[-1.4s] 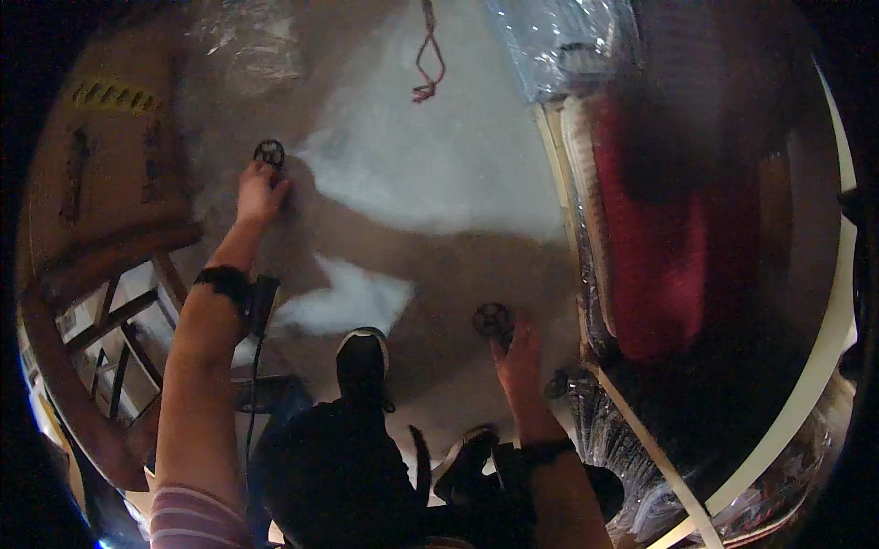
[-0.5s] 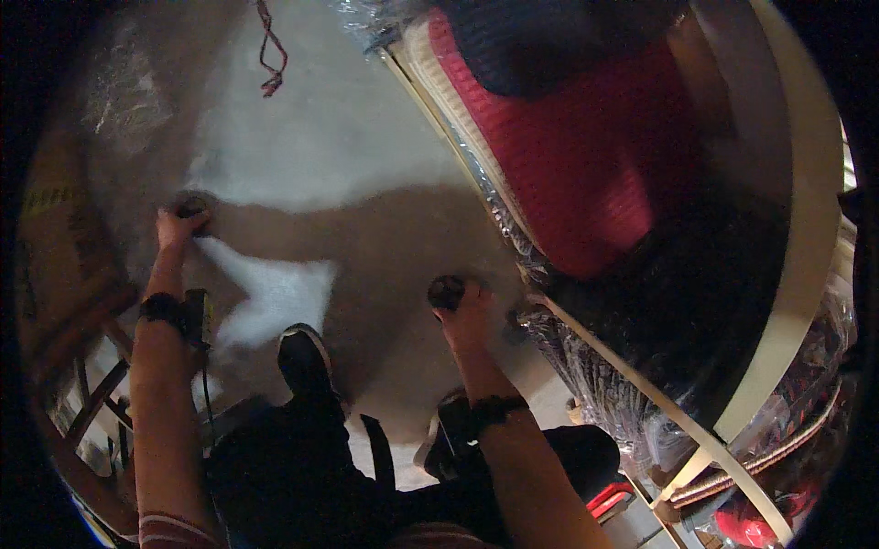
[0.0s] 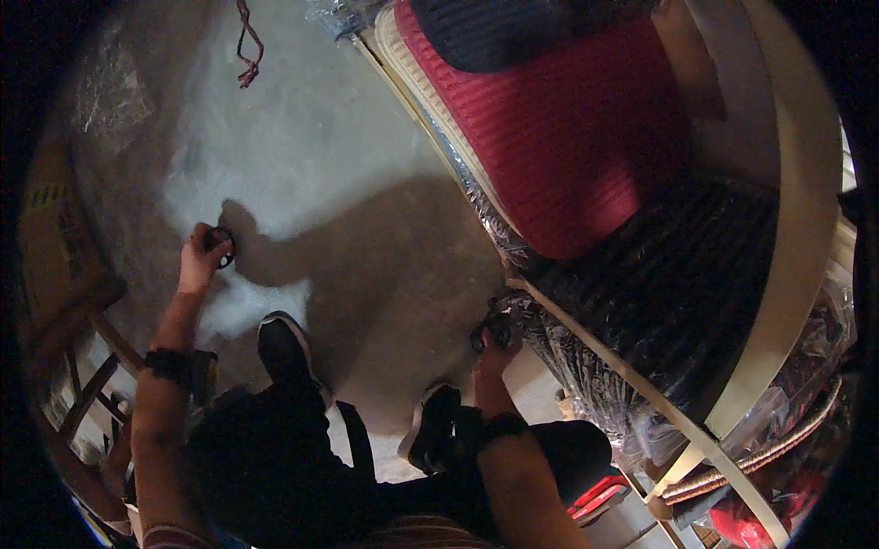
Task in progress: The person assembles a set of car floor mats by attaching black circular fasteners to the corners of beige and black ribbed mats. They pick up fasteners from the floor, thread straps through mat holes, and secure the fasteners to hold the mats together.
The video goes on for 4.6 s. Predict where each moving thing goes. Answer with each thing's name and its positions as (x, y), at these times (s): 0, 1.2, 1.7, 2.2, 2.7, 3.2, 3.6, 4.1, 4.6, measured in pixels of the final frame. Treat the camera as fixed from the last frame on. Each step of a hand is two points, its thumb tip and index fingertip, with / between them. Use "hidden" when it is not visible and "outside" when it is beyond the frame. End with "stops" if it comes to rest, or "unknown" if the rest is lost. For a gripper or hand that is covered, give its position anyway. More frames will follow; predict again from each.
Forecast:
black round plastic fastener: (220, 247) outside outside outside outside outside hidden hidden hidden
bunch of black round fasteners: (492, 334) (541, 474) (537, 475) (517, 427) (490, 482) outside outside hidden hidden
left hand: (224, 243)/(215, 237) outside outside outside outside outside unknown
right hand: (493, 326)/(504, 319) (541, 470)/(546, 466) (533, 472)/(538, 470) (509, 431)/(526, 423) (487, 487)/(495, 478) outside unknown

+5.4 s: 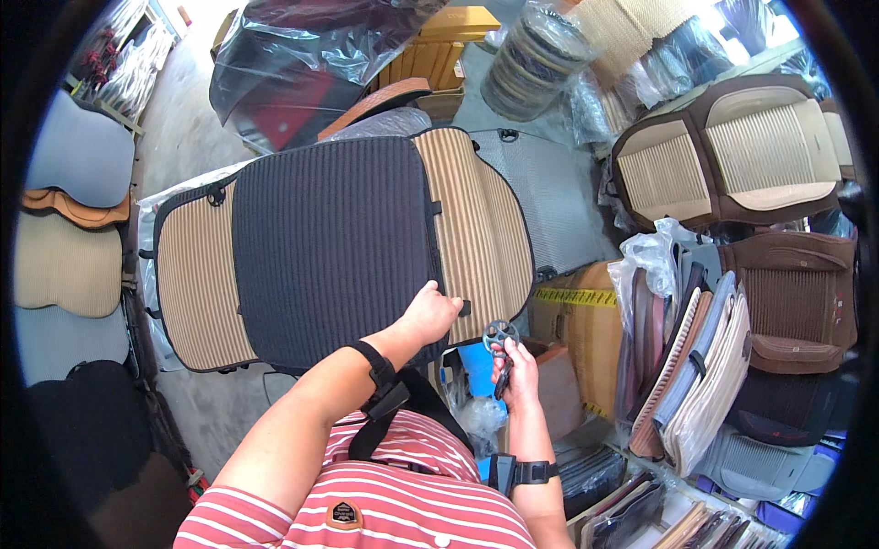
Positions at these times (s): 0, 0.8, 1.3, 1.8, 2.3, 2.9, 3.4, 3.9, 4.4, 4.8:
black round plastic fastener: (500, 336) (475, 324) (499, 330) (485, 322) (470, 324) (475, 325) (470, 318) (448, 304) (453, 301) (451, 297)
bunch of black round fasteners: (503, 379) (487, 367) (501, 371) (490, 369) (493, 369) (502, 366) (492, 357) (481, 349) (469, 341) (464, 345)
left hand: (449, 313)/(447, 313) (286, 326)/(281, 292) (445, 306)/(445, 292) (450, 311)/(447, 304) (461, 303)/(460, 306) (463, 309)/(463, 309) (458, 304)/(463, 312) (446, 306)/(438, 304) (429, 294)/(440, 302) (439, 308)/(440, 302)
right hand: (510, 338)/(498, 347) (488, 323)/(475, 332) (506, 333)/(498, 335) (487, 330)/(480, 334) (475, 327)/(475, 330) (485, 323)/(489, 330) (479, 312)/(486, 321) (458, 297)/(463, 308) (459, 298)/(459, 300) (466, 291)/(461, 304)

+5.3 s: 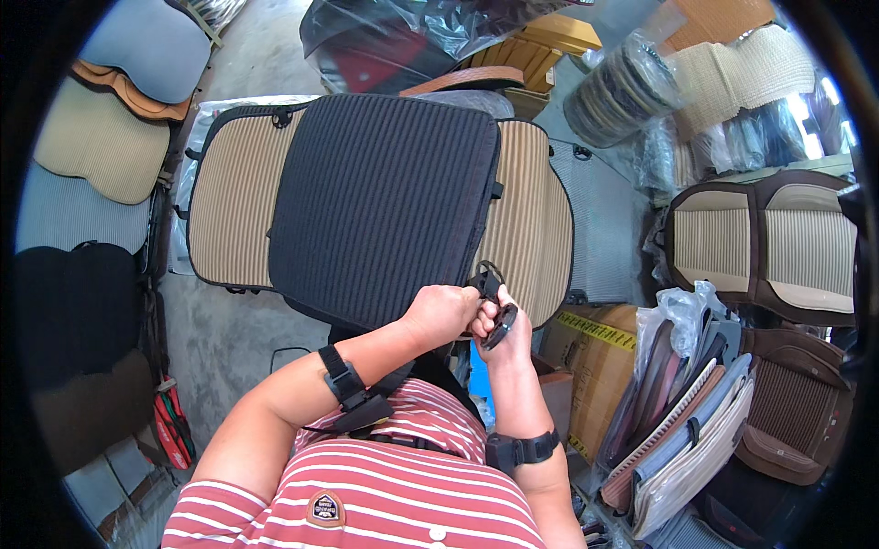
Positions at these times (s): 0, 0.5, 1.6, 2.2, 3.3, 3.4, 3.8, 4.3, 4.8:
black round plastic fastener: (488, 280) (506, 297) (496, 295) stops
bunch of black round fasteners: (501, 327) (510, 329) (468, 329) (524, 312) (502, 268) (502, 267) (500, 252) (511, 255) (544, 205)
black round plastic fastener: hidden hidden (449, 294) (538, 266) (501, 208) (501, 206) (507, 195) (503, 197) (513, 206)
black ribbed mat with beige underside: (382, 210) (383, 208) (383, 208) (380, 199) (390, 189) stops
left hand: (475, 304)/(463, 306) (496, 348)/(498, 333) (466, 272)/(443, 280) (491, 207)/(494, 192) (499, 192)/(499, 202) (498, 193)/(497, 202) (493, 202)/(492, 187) (488, 210)/(487, 174) (474, 229)/(481, 193)
right hand: (507, 285)/(495, 299) (538, 291)/(523, 291) (485, 286)/(468, 292) (549, 271)/(534, 279) (505, 217)/(511, 227) (505, 216)/(510, 225) (515, 198)/(511, 211) (521, 209)/(507, 214) (554, 174)/(550, 178)

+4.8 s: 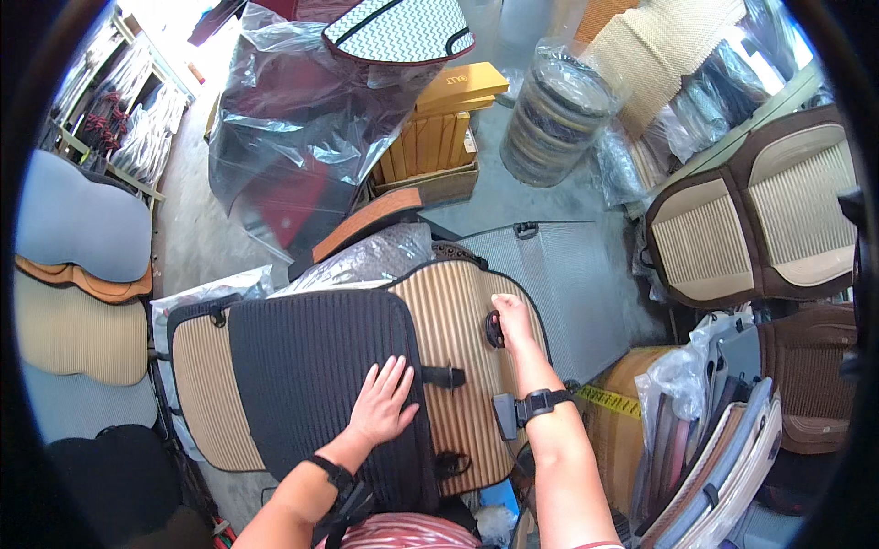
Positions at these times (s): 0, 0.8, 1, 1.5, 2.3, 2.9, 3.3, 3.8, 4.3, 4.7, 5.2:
bunch of black round fasteners: (494, 329) (521, 297) (517, 326) (475, 445) (406, 452) (355, 453) (380, 434) (334, 461) stops
black round plastic fastener: hidden hidden hidden hidden hidden hidden hidden (335, 487) (281, 513) (259, 513) (268, 502)
black ribbed mat with beige underside: (330, 384) (330, 384) (330, 384) (344, 392) (367, 399) (326, 419) (331, 419) (328, 420) (331, 416) (318, 424) (323, 419)
left hand: (416, 407)/(411, 370) (414, 414)/(411, 378) (414, 412)/(412, 375) (280, 427)/(255, 420) (303, 489)/(290, 477) (304, 459)/(287, 437) (305, 463)/(297, 457) (318, 493)/(321, 482) (312, 482)/(328, 463) (313, 488)/(325, 487) (327, 498)/(329, 488)
right hand: (494, 293)/(492, 297) (521, 265)/(519, 263) (517, 280)/(514, 274) (478, 392)/(471, 398) (486, 423)/(490, 418) (391, 405)/(390, 412) (416, 425)/(425, 414) (398, 452)/(400, 447) (350, 488)/(347, 477) (330, 494)/(328, 481) (335, 462)/(341, 472)

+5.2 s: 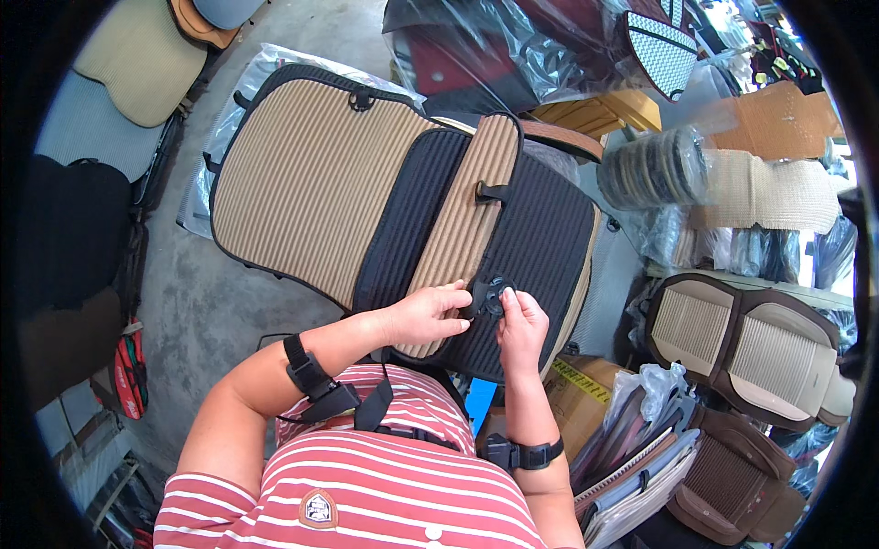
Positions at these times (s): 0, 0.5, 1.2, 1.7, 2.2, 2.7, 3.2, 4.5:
bunch of black round fasteners: (500, 288) (500, 288) (501, 300) (507, 308) stops
black round plastic fastener: (489, 298) (471, 291) (445, 279) (445, 279) (445, 279) (445, 279) (445, 279) hidden
black round plastic fastener: hidden hidden hidden (512, 313) (517, 278) (511, 248) (514, 251) (520, 243)
left hand: (466, 326)/(468, 316) (461, 319)/(458, 319) (453, 226)/(443, 213) (461, 203)/(457, 186) (475, 213)/(469, 203) (481, 235)/(484, 231) (490, 239)/(486, 237) (500, 257)/(495, 249)
right hand: (506, 292)/(497, 305) (489, 293)/(480, 305) (497, 304)/(521, 299) (514, 309)/(520, 311) (528, 277)/(528, 273) (514, 244)/(515, 240) (522, 250)/(523, 243) (528, 239)/(525, 253)

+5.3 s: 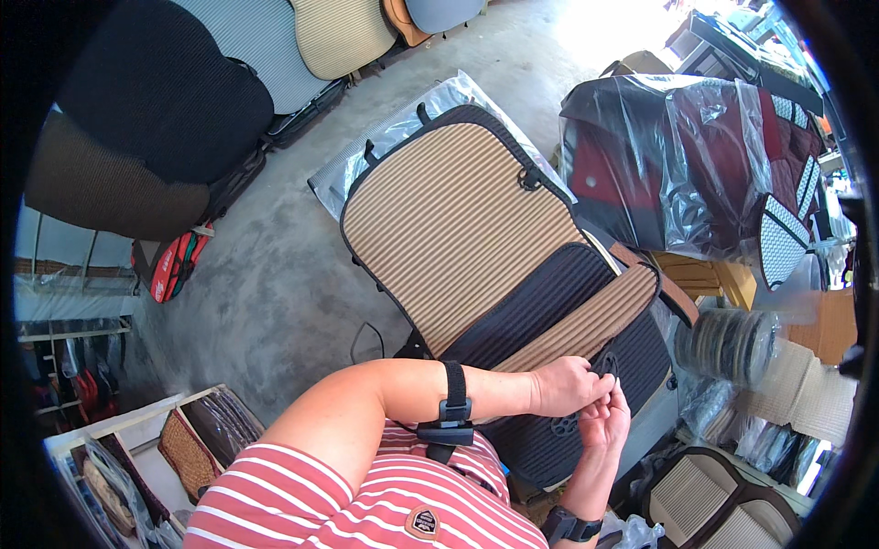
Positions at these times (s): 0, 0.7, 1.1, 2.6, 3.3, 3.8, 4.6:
bunch of black round fasteners: (563, 424) (563, 424) hidden (564, 433) (561, 401) (594, 426) (584, 473)
black round plastic fastener: (606, 366) (609, 370) (597, 366) (632, 392) stops
black ribbed mat with beige underside: (591, 364) (637, 382) (651, 382) (623, 393) (624, 395) (624, 395) (595, 386)
black ribbed mat with beige underside: (529, 302) (529, 302) (529, 302) (529, 302) (560, 313) (595, 351) (536, 307)
left hand: (594, 395)/(605, 381) (593, 380)/(593, 361) (581, 391)/(577, 388) (544, 371)/(536, 337) (523, 366)/(525, 349) (511, 412)/(549, 381) (478, 335)/(478, 300)
right hand: (619, 377)/(611, 384) (620, 383)/(611, 382) (612, 381)/(605, 385) (564, 431)/(585, 427) (567, 396)/(565, 396) (601, 422)/(600, 419) (582, 470)/(584, 466)

